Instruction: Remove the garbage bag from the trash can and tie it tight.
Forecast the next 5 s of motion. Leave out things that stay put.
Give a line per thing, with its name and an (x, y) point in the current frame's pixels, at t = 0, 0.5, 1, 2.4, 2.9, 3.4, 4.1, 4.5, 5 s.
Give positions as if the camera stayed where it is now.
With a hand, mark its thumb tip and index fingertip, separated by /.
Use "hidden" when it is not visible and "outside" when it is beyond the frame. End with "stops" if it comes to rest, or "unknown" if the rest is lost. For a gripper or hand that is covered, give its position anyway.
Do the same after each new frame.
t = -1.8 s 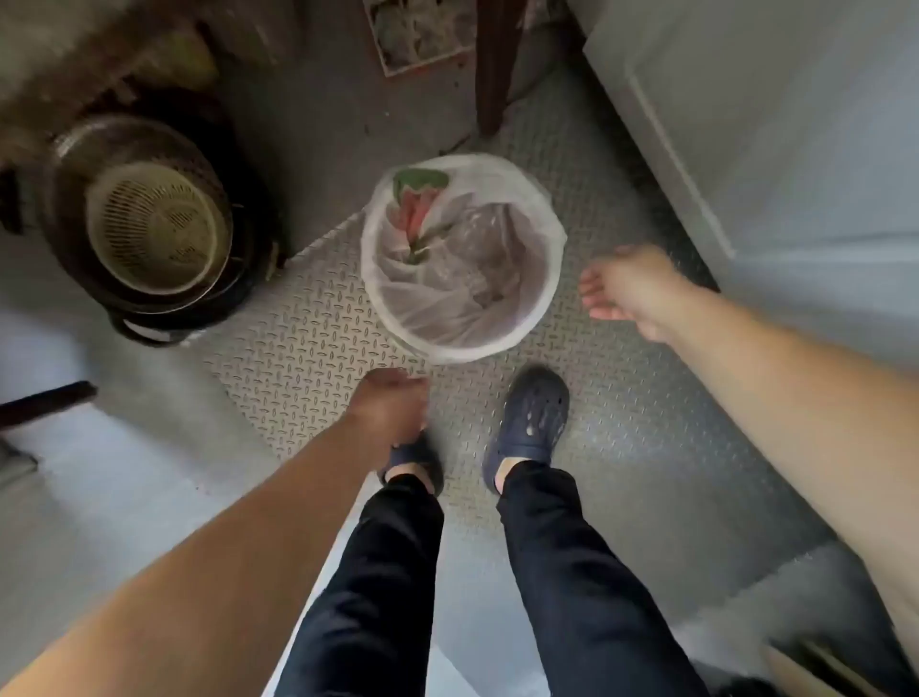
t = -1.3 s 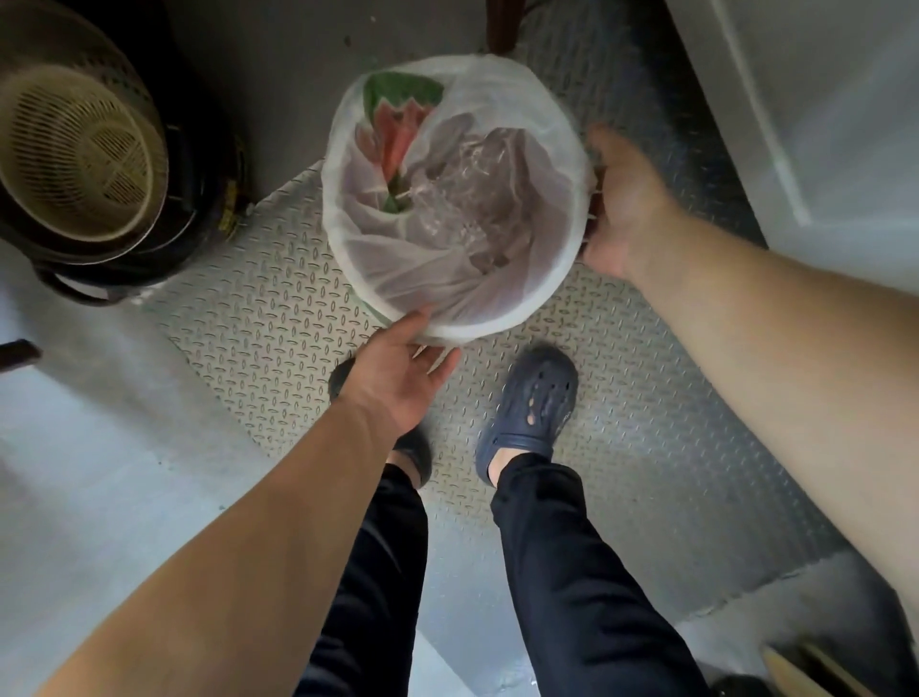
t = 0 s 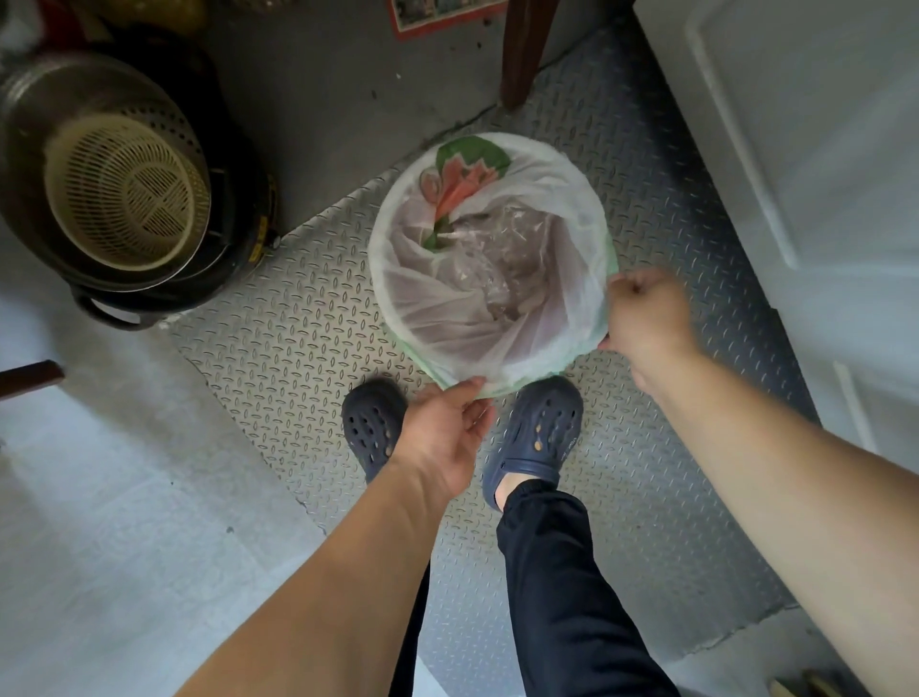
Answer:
white garbage bag with green drawstring: (491, 264) (490, 258) (502, 258) (490, 236) (491, 235) (485, 239) (496, 247) (495, 239) (493, 240)
left hand: (486, 383)/(477, 372) (435, 373)/(446, 376) (355, 229)/(372, 264) (400, 159)/(389, 183) (373, 156)/(361, 166) (278, 194)/(354, 225) (346, 269)/(349, 252) (497, 342)/(503, 353) (530, 353)/(527, 353)
right hand: (615, 282)/(603, 296) (622, 252)/(616, 256) (589, 142)/(597, 193) (533, 126)/(539, 119) (625, 57)/(601, 106) (608, 211)/(603, 209) (632, 228)/(642, 219) (607, 260)/(590, 254) (591, 310)/(591, 299)

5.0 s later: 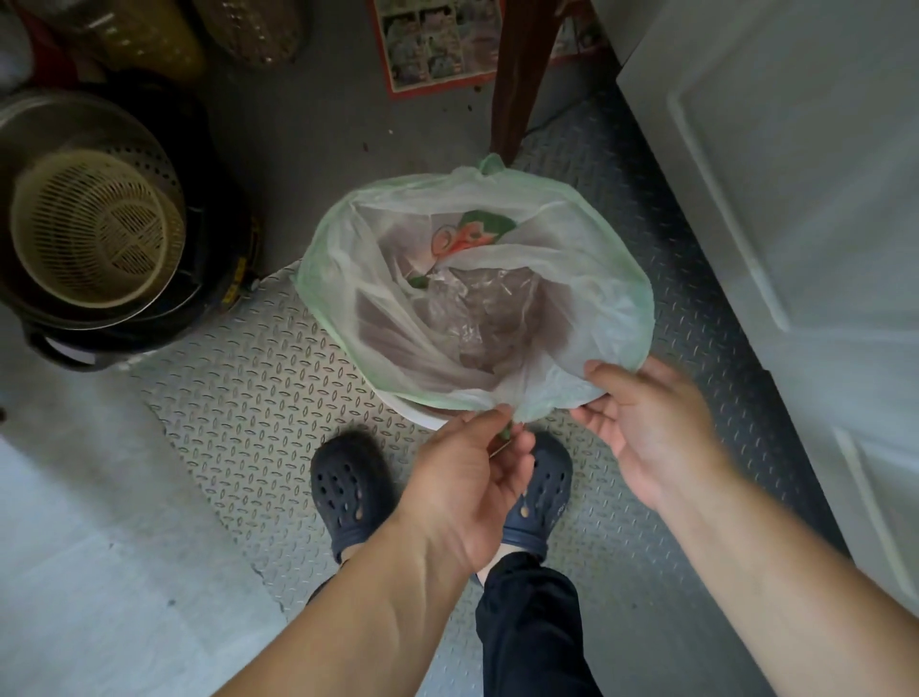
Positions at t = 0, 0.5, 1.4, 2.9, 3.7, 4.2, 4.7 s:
white garbage bag with green drawstring: (477, 290) (473, 299) (455, 292) (432, 260) (432, 305) (438, 341) (441, 324)
left hand: (516, 413)/(512, 413) (509, 418)/(503, 421) (483, 468)/(481, 476) (459, 302)/(466, 304) (392, 317)/(404, 327) (375, 255)/(370, 267) (375, 195)/(378, 188)
right hand: (581, 368)/(582, 356) (479, 181)/(493, 135) (507, 118)/(536, 161) (394, 120)/(421, 154) (428, 188)/(394, 192) (395, 268)/(399, 289) (414, 226)/(429, 260)

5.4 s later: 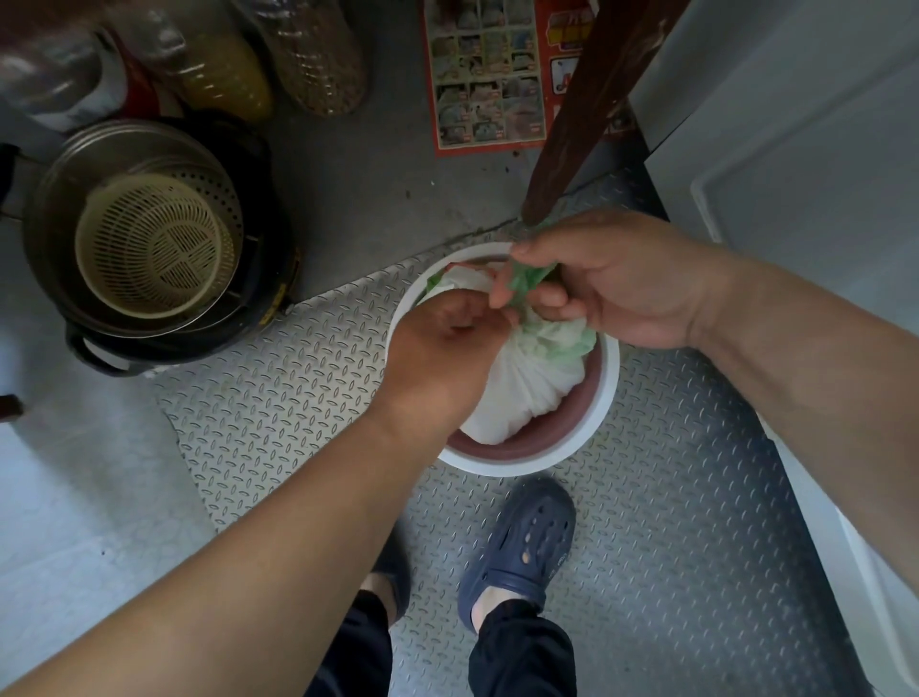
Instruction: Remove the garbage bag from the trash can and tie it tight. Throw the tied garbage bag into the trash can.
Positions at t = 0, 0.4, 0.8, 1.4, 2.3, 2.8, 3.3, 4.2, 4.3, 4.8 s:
white garbage bag with green drawstring: (517, 366) (505, 365) (498, 363) (498, 334) (500, 360) (498, 361) (499, 359) (455, 498) (458, 588) hidden
left hand: (509, 312)/(517, 316) (494, 324)/(501, 321) (483, 285)/(512, 309) (423, 292)/(436, 331) (342, 379)/(362, 393) (429, 394)/(439, 382) (436, 376)/(468, 360) outside outside unknown
right hand: (511, 262)/(496, 303) (523, 324)/(517, 310) (514, 289)/(524, 280) (558, 299)/(593, 307) (662, 358)/(685, 371) (551, 375)/(583, 382) (476, 407)/(522, 412) (634, 341)/(586, 380) unknown

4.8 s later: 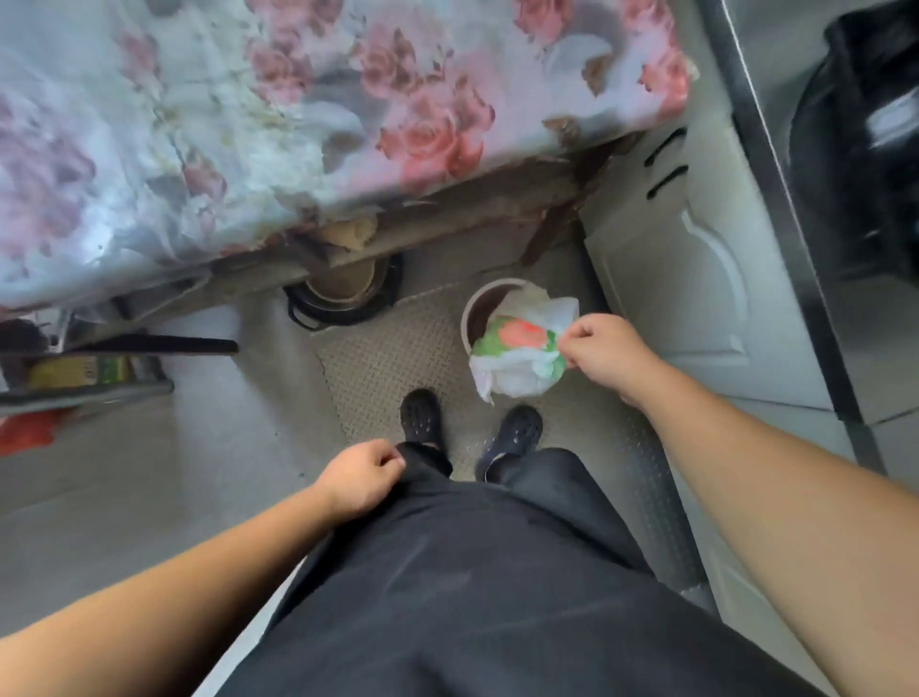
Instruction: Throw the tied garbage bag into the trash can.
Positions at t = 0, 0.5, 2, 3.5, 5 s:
white garbage bag with green drawstring: (520, 345) (556, 378) (168, 500) outside outside
left hand: (399, 462)/(399, 477) (354, 465)/(367, 476) outside outside outside
right hand: (561, 346)/(565, 356) (596, 365)/(610, 368) (45, 577)/(56, 578) outside outside

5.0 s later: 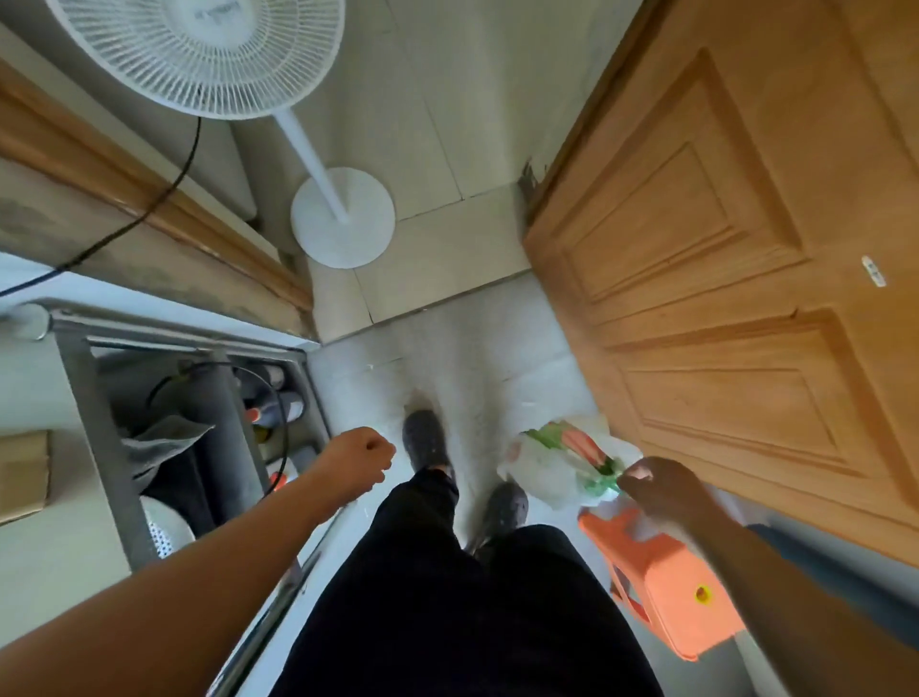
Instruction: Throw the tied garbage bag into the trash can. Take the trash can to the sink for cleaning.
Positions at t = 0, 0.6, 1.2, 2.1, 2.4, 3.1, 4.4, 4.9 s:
white garbage bag with green drawstring: (566, 463) (515, 302) (502, 303) (506, 305) (506, 305) (506, 305) hidden hidden
left hand: (385, 453)/(387, 464) (443, 392)/(438, 390) (451, 390)/(448, 393) (409, 418)/(403, 430) (380, 420)/(383, 438) (471, 674)/(489, 681) outside outside
right hand: (621, 481)/(620, 480) (544, 294)/(544, 300) (524, 290)/(529, 291) (521, 330)/(524, 336) (535, 343)/(549, 351) (520, 326)/(529, 329) outside outside

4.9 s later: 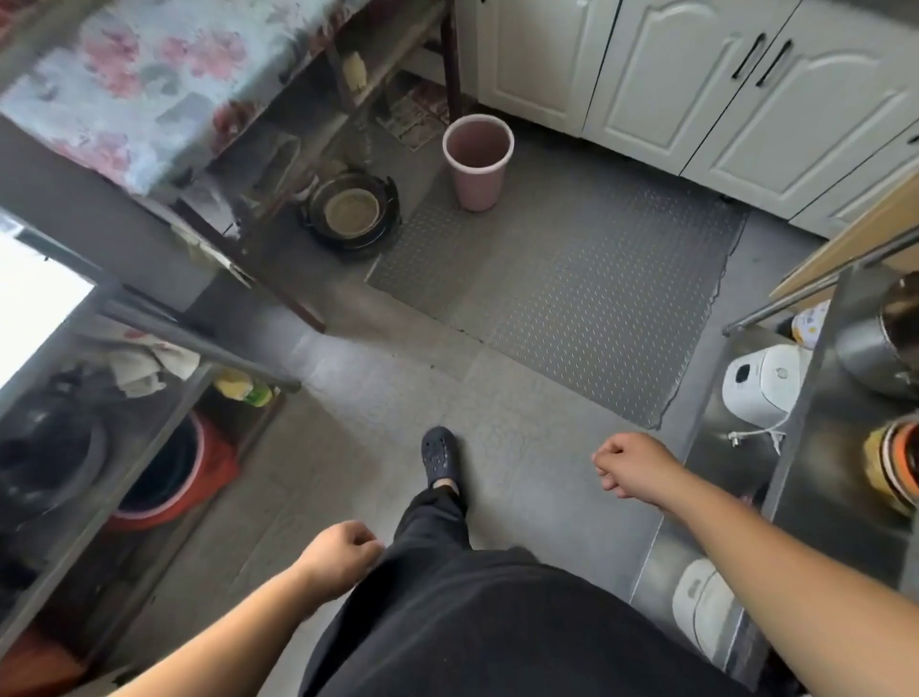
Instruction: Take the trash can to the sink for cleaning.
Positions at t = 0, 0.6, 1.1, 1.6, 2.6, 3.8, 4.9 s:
pink trash can with white rim: (478, 160) (478, 160) (478, 160) (478, 160) (473, 160) (444, 56) (491, 282)
left hand: (375, 550)/(375, 560) (363, 260)/(363, 267) (441, 160)/(444, 168) (428, 111)/(429, 117) (469, 173)/(468, 179) (438, 67)/(435, 73) (544, 263)/(535, 279)
right hand: (601, 463)/(599, 471) (618, 380)/(624, 375) (626, 149)/(631, 148) (532, 68)/(538, 76) (507, 158)/(509, 162) (564, 13)/(571, 10) (441, 101)/(446, 98)

